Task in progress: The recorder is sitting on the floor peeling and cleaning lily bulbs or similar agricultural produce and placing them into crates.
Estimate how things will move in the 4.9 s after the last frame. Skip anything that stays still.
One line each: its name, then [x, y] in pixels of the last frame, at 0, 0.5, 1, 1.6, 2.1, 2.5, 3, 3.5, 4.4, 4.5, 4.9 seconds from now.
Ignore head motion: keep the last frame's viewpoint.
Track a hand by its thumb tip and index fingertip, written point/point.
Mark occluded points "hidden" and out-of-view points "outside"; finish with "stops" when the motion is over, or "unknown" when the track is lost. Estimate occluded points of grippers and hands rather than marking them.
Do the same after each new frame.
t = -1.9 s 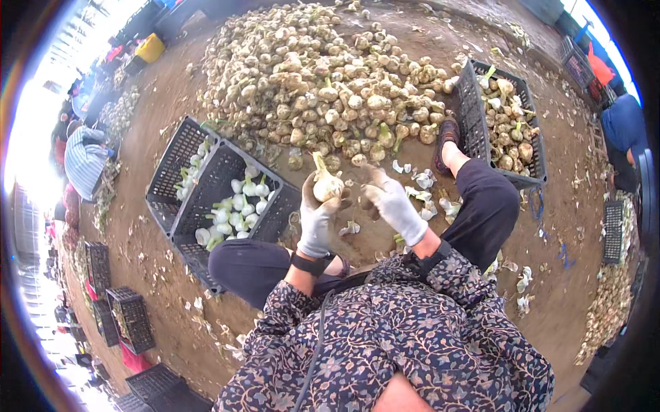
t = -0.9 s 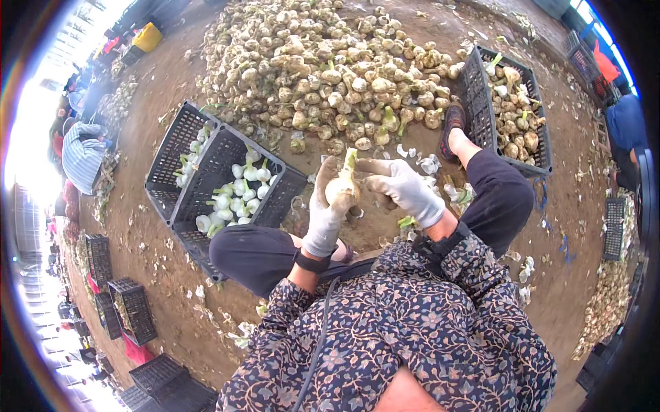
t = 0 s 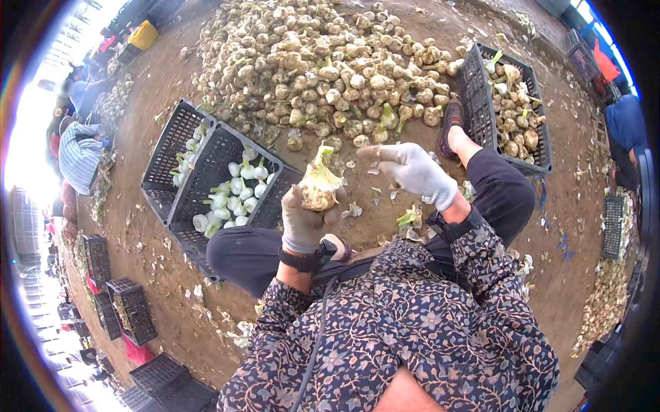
garlic bulb with green stem: [319, 190] [358, 187] [354, 184] [352, 185] [372, 199] [361, 147] [338, 136] [327, 133] [322, 144] [323, 145] [328, 150]
garlic bulb with green stem: [404, 112] [404, 112] [404, 112] [404, 112] [404, 112] [404, 112] [404, 112] [404, 112] [404, 112] [404, 112] [391, 114]
left hand: [292, 182]/[332, 168] [362, 191]/[338, 159] [344, 183]/[351, 174] [342, 199]/[346, 166] [369, 213]/[368, 176] [338, 141]/[351, 126] [319, 114]/[322, 102] [314, 114]/[310, 100] [305, 111]/[311, 104] [305, 111]/[312, 108] [322, 117]/[324, 114]
right hand: [371, 173]/[356, 155] [369, 169]/[363, 166] [376, 170]/[368, 166] [368, 195]/[368, 167] [386, 156]/[383, 155] [419, 124]/[412, 126] [382, 151]/[384, 127] [360, 120]/[361, 122] [407, 135]/[416, 139] [405, 127]/[411, 134] [391, 119]/[396, 121]

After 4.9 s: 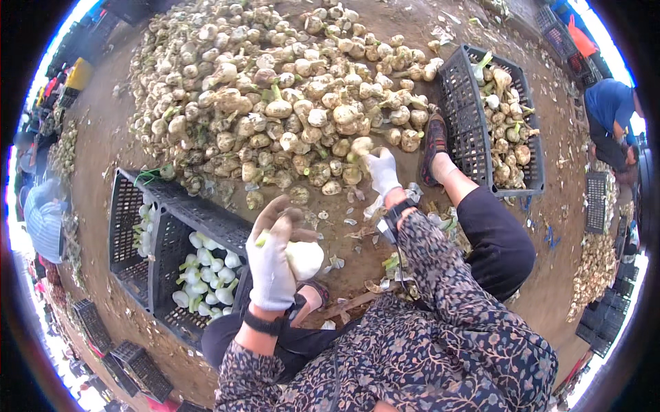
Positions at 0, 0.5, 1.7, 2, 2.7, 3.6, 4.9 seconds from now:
garlic bulb with green stem: [302, 259] [328, 291] [347, 337] [332, 325] hidden hidden hidden
garlic bulb with green stem: [362, 147] [322, 249] [338, 320] [329, 298] [319, 294] [327, 332] [341, 293]
left hand: [284, 218]/[285, 200] [322, 246]/[325, 215] [341, 314]/[314, 272] [277, 282]/[326, 273] [322, 285]/[298, 245] [291, 305]/[290, 254] [339, 286]/[313, 261]
right hand: [363, 152]/[368, 151] [377, 206]/[353, 189] [342, 306]/[330, 291] [348, 271]/[338, 265] [330, 284]/[327, 285] [341, 320]/[321, 294] [354, 279]/[360, 272]

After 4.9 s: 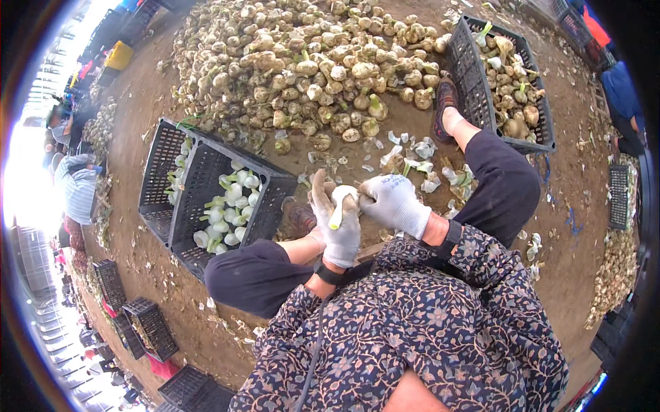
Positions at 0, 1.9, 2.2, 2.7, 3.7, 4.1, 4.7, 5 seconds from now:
garlic bulb with green stem: [344, 198] [335, 213] [334, 227] [340, 211] [337, 241] [336, 244] [341, 224] [318, 209]
garlic bulb with green stem: [351, 135] [339, 189] [338, 186] [334, 173] [352, 213] [354, 217] [341, 194] [309, 182]
left hand: [345, 197]/[323, 172] [350, 200]/[313, 161] [309, 178]/[351, 176] [310, 170]/[332, 161] [342, 216]/[356, 196] [340, 212]/[356, 196] [315, 183]/[338, 164] [287, 179]/[305, 160]
right hand: [360, 195]/[368, 194] [357, 183]/[352, 179] [362, 177]/[356, 177] [351, 189]/[347, 181] [364, 210]/[357, 194] [363, 199]/[368, 191] [418, 152]/[409, 153] [422, 202]/[418, 201]

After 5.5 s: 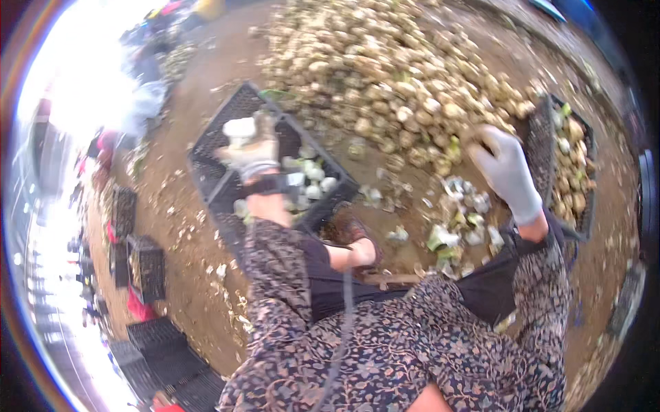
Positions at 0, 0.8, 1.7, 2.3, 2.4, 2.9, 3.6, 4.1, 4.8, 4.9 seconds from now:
garlic bulb with short stem: [394, 162] [402, 156] [394, 234] [411, 200] [413, 196] [420, 219] [416, 218] [412, 210] [407, 296] [409, 295]
left hand: [227, 143]/[247, 120] [404, 155]/[393, 152] [401, 241]/[395, 188] [381, 179]/[420, 198] [389, 183]/[415, 185] [422, 237]/[412, 183] [418, 221]/[401, 184] [399, 198]/[404, 190] [405, 310]/[423, 278] [411, 308]/[421, 281]
right hand: [477, 147]/[469, 142] [485, 153]/[480, 135] [450, 197]/[437, 178] [427, 206]/[421, 201] [430, 205]/[422, 203] [431, 207]/[422, 200] [424, 205]/[417, 202] [418, 225]/[414, 217] [505, 198]/[493, 206] [467, 218]/[466, 210]

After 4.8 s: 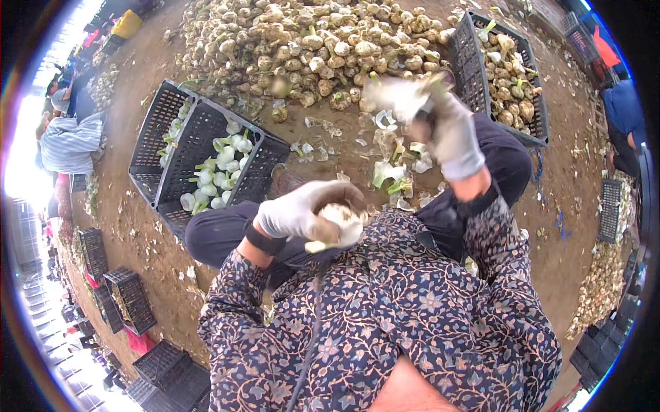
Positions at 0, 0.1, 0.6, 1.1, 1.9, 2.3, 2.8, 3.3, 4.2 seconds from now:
garlic bulb with short stem: [340, 226] [342, 224] [323, 150] [294, 153] [300, 154] [313, 156] hidden hidden [316, 183]
garlic bulb with green stem: [340, 101] [340, 101] [340, 101] [340, 101] [339, 101] [323, 117] [327, 136] [297, 135] [326, 144]
left hand: [342, 241]/[359, 206] [347, 237]/[359, 211] [285, 146]/[315, 133] [290, 135]/[301, 114] [285, 135]/[293, 128] [322, 131]/[304, 115] [336, 149]/[319, 122] [323, 150]/[285, 121] [314, 151]/[333, 133]
right hand: [418, 96]/[407, 108] [386, 131]/[387, 126] [344, 153]/[348, 140] [396, 102]/[393, 110] [343, 103]/[346, 94] [338, 107]/[341, 116] [348, 126]/[341, 136] [350, 132]/[342, 113] [369, 122]/[364, 120]

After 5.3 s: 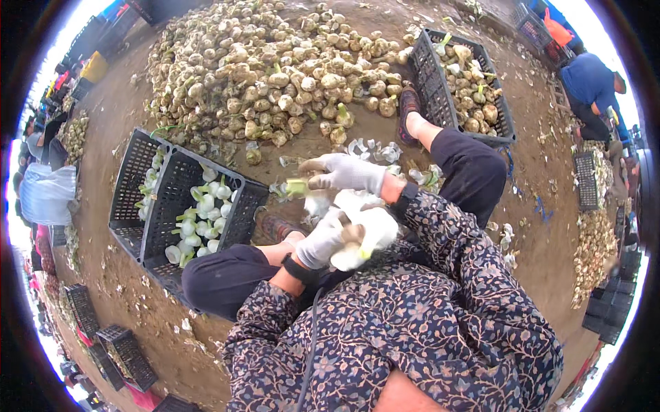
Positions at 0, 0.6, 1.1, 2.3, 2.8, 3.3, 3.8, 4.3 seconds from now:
garlic bulb with short stem: [349, 256] [330, 208] [338, 220] hidden hidden hidden hidden hidden
garlic bulb with green stem: [375, 228] [332, 158] [225, 170] hidden hidden hidden hidden hidden
garlic bulb with green stem: [338, 135] [338, 135] hidden [335, 136] [329, 142] [303, 173] [304, 182] [310, 184]
left hand: [361, 225]/[372, 210] [312, 181]/[320, 184] [342, 198]/[336, 194] [343, 152]/[342, 136] [331, 150]/[322, 137] [311, 182]/[287, 151] [314, 191]/[279, 153] [314, 197]/[276, 154]
right hand: [311, 185]/[305, 169] [353, 143]/[347, 147] [253, 137]/[247, 136] [411, 37]/[397, 37] [360, 103]/[348, 90] [322, 163]/[305, 157] [320, 172]/[302, 169] [319, 170]/[309, 163]

